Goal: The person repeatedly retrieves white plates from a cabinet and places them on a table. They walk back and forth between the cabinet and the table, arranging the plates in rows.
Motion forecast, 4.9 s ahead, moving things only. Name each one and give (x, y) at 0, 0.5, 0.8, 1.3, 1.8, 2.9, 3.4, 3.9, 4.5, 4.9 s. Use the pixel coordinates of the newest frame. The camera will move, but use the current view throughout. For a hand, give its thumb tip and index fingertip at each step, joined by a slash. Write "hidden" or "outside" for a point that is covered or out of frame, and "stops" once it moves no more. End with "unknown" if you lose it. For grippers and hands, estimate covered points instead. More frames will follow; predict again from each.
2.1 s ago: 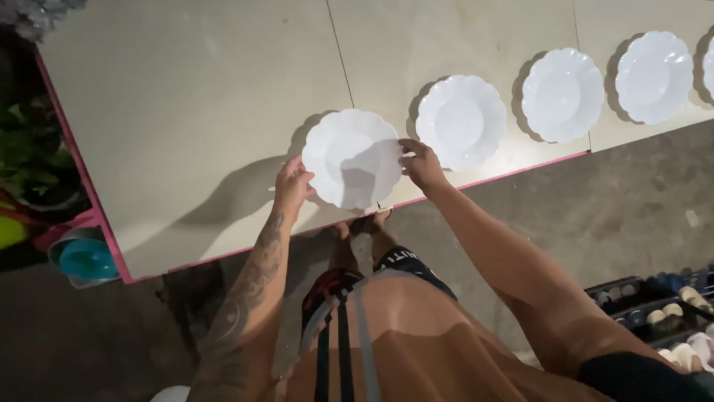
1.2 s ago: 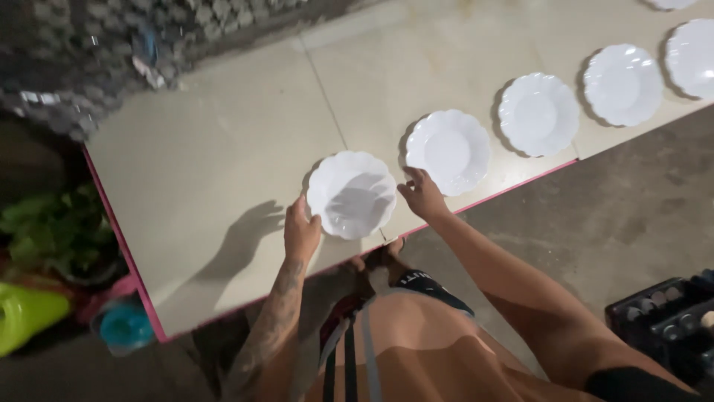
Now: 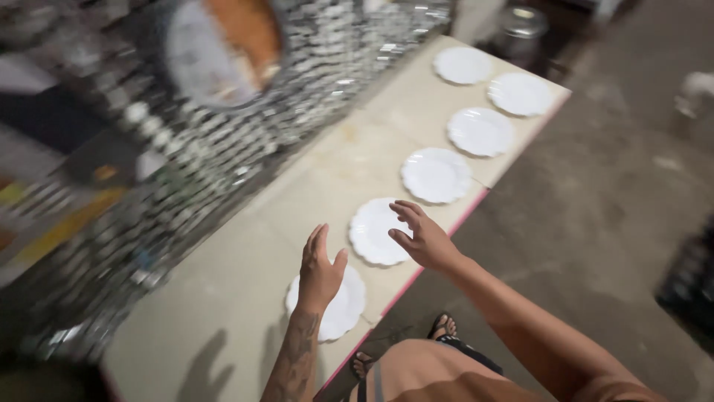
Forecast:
left hand: (344, 252)/(324, 226) (514, 202)/(509, 173) (621, 189)/(620, 158) (690, 131)/(693, 105) outside outside outside outside outside outside
right hand: (390, 232)/(392, 206) (597, 210)/(609, 191) (692, 203)/(705, 187) outside outside outside outside outside outside outside

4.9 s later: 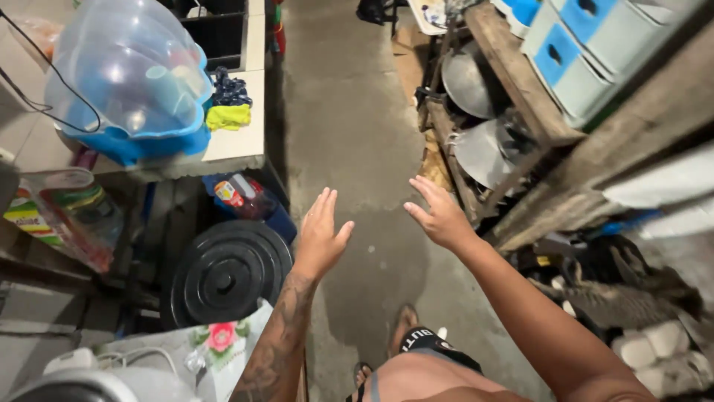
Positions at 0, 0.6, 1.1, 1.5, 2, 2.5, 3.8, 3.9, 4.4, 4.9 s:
left hand: (351, 223)/(332, 190) (344, 106)/(329, 82) (345, 45)/(333, 24) outside outside outside outside outside outside outside
right hand: (408, 206)/(413, 180) (391, 88)/(393, 71) (383, 37)/(385, 24) (404, 2)/outside (491, 7)/outside outside outside outside outside outside

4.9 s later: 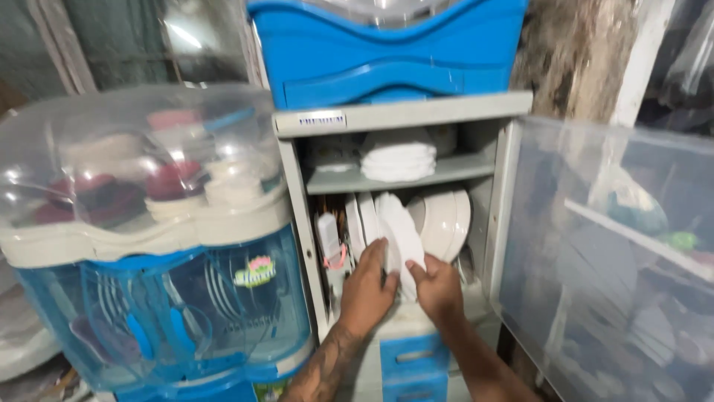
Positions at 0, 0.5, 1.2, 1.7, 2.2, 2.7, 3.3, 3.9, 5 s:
white scalloped plate: (400, 240) (409, 286) outside outside outside outside outside outside outside
translucent plastic cabinet door: (611, 262) (611, 262) (559, 341) (489, 336) hidden hidden hidden hidden hidden
left hand: (397, 271)/(382, 236) (373, 282)/(361, 262) outside outside outside outside outside outside outside
right hand: (410, 264)/(408, 259) (441, 341)/(445, 334) outside outside outside outside outside outside outside

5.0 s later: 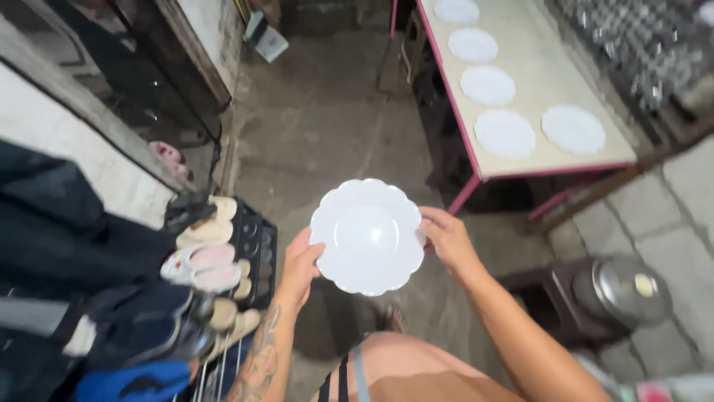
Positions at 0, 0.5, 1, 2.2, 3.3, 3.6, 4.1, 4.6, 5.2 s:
white scalloped plate: (367, 237) (356, 128) (327, 51) outside outside outside outside outside outside
left hand: (322, 245)/(325, 223) (319, 134)/(318, 123) (294, 55)/(295, 51) outside outside outside outside outside outside
right hand: (422, 222)/(414, 213) (401, 115)/(396, 112) (364, 42)/(361, 40) outside outside outside outside outside outside

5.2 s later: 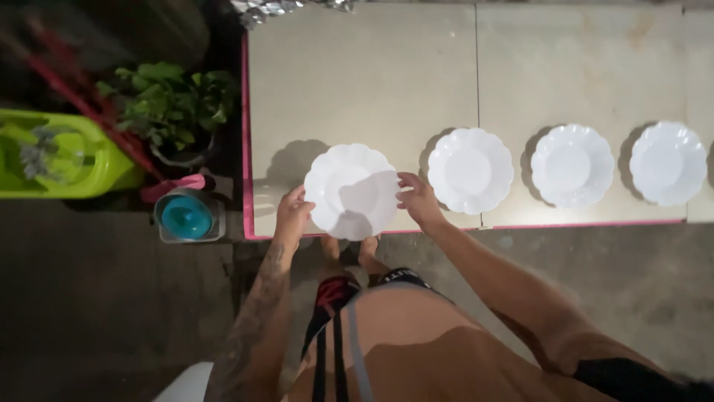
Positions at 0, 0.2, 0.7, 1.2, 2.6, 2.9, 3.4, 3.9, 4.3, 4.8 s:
white scalloped plate: (351, 191) (352, 179) (351, 168) (352, 168) hidden hidden hidden hidden hidden hidden
left hand: (313, 204)/(316, 186) (314, 187)/(313, 170) (313, 177)/(314, 159) (320, 172)/(313, 146) outside outside outside outside outside outside
right hand: (400, 194)/(399, 176) (398, 186)/(399, 169) (395, 180)/(396, 162) (406, 178)/(420, 163) outside outside outside outside outside outside

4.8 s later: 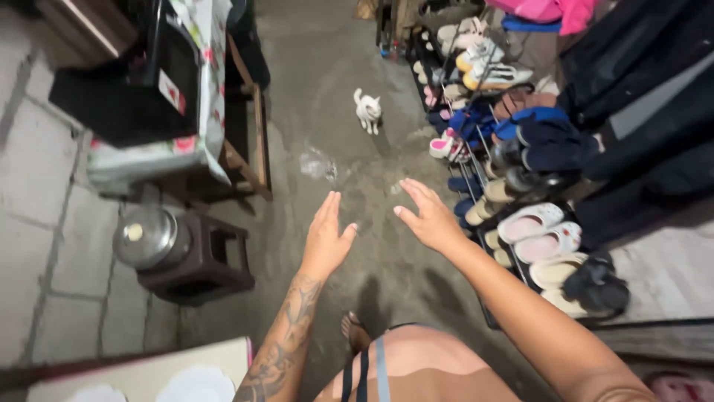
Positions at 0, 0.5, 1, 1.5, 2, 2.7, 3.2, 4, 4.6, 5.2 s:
left hand: (354, 226)/(336, 193) (325, 120)/(311, 91) (326, 40)/(311, 17) outside outside outside outside outside outside outside
right hand: (397, 210)/(403, 182) (361, 111)/(366, 89) (352, 22)/(354, 4) outside outside outside outside outside outside outside

